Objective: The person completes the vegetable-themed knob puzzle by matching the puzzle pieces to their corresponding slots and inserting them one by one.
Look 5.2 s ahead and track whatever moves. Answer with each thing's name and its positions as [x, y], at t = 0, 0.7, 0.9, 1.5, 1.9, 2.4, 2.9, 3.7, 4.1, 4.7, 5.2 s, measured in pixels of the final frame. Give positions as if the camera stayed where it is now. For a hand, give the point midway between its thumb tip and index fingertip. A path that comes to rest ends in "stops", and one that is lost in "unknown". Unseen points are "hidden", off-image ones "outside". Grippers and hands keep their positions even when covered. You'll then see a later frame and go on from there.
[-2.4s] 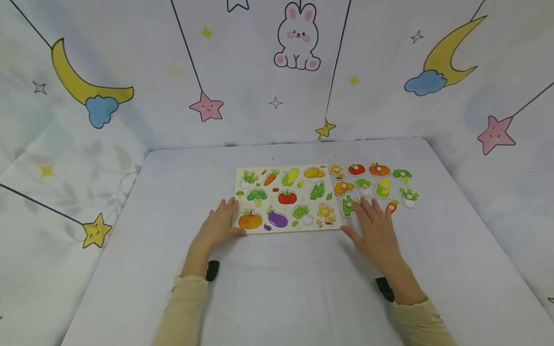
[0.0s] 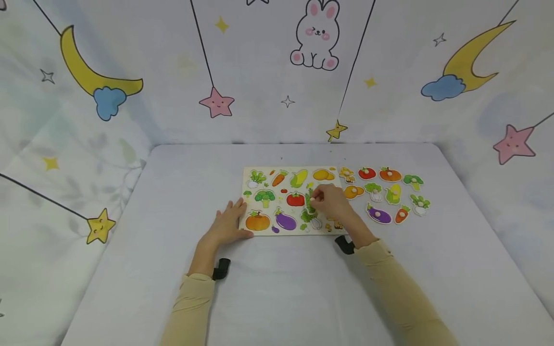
green pea pod puzzle piece: [310, 203] [290, 186] [297, 186] [327, 193] stops
purple eggplant puzzle piece: [379, 215] [379, 215] [379, 215] [379, 215] [379, 215] [379, 215] [379, 215] [376, 212] [367, 209] [287, 217] [283, 218]
right hand: [315, 201] [294, 186] [303, 187] [332, 192] [331, 194] [330, 195] [364, 200] [378, 216] [370, 213] [294, 222] [286, 222]

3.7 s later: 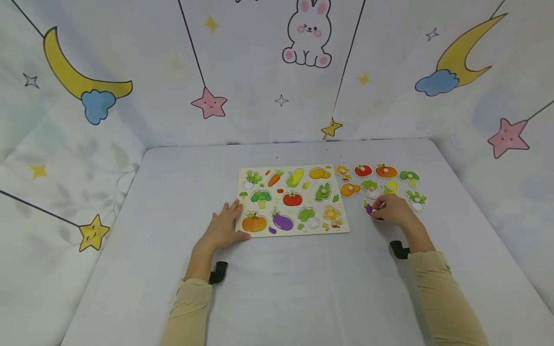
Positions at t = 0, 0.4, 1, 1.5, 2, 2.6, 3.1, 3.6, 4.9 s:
purple eggplant puzzle piece: [372, 210] [363, 207] [282, 218] [279, 218] [280, 219] stops
orange carrot puzzle piece: [398, 211] [398, 211] [398, 211] [398, 211] [398, 211] [398, 211] [401, 211] [380, 203] [274, 180]
right hand: [375, 214] [366, 212] [290, 222] [282, 222] [283, 222] [390, 206] [403, 212] [380, 202] [275, 181]

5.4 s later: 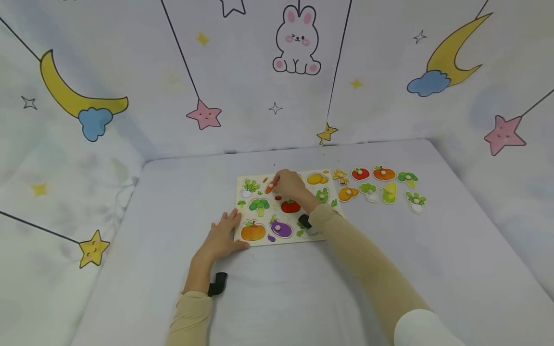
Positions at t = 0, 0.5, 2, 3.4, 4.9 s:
white radish puzzle piece: [416, 202] [416, 202] [408, 197] [266, 188] [248, 189]
right hand: [275, 189] [344, 197] [412, 198] [268, 190] [254, 189]

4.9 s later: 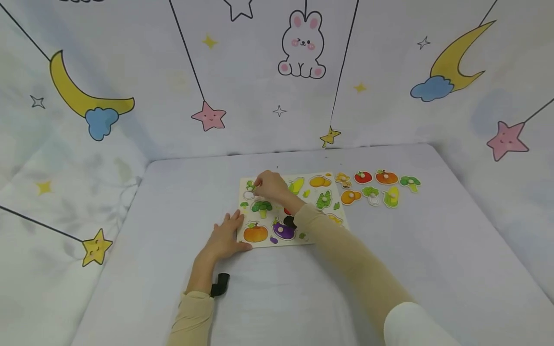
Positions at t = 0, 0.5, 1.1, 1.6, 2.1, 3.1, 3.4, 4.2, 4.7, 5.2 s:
yellow corn puzzle piece: [391, 196] [391, 196] [390, 197] [390, 196] [381, 193] [296, 188] stops
right hand: [257, 191] [338, 186] [393, 196] [396, 198] [387, 192] [300, 185] [298, 187] [298, 187] [338, 193] [377, 194]

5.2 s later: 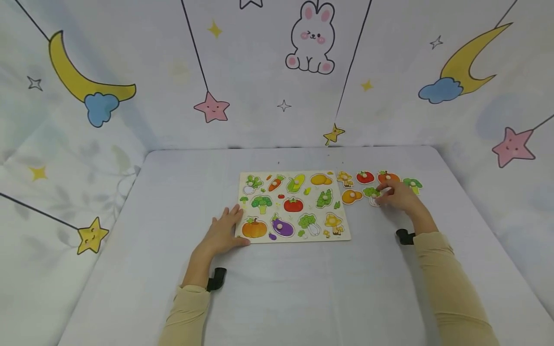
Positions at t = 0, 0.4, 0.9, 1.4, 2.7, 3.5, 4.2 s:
green and white cabbage puzzle piece: [372, 196] [371, 195] [371, 196] [336, 206] [308, 224] stops
right hand: [379, 195] [376, 196] [375, 196] [341, 208] [312, 228] [404, 181] [415, 185]

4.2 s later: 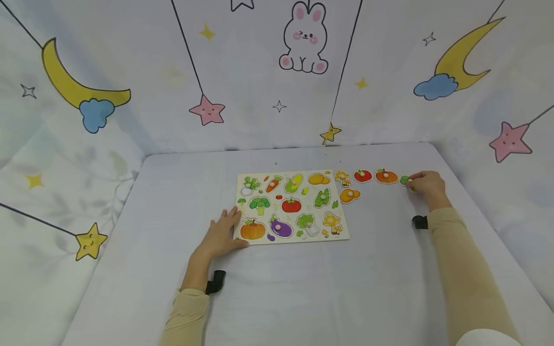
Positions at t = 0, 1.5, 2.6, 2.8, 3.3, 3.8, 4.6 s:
green broccoli puzzle piece: [408, 181] [275, 193] [256, 203] stops
right hand: [413, 182] [279, 194] [259, 206] [259, 206] [285, 202] [386, 177] [390, 177]

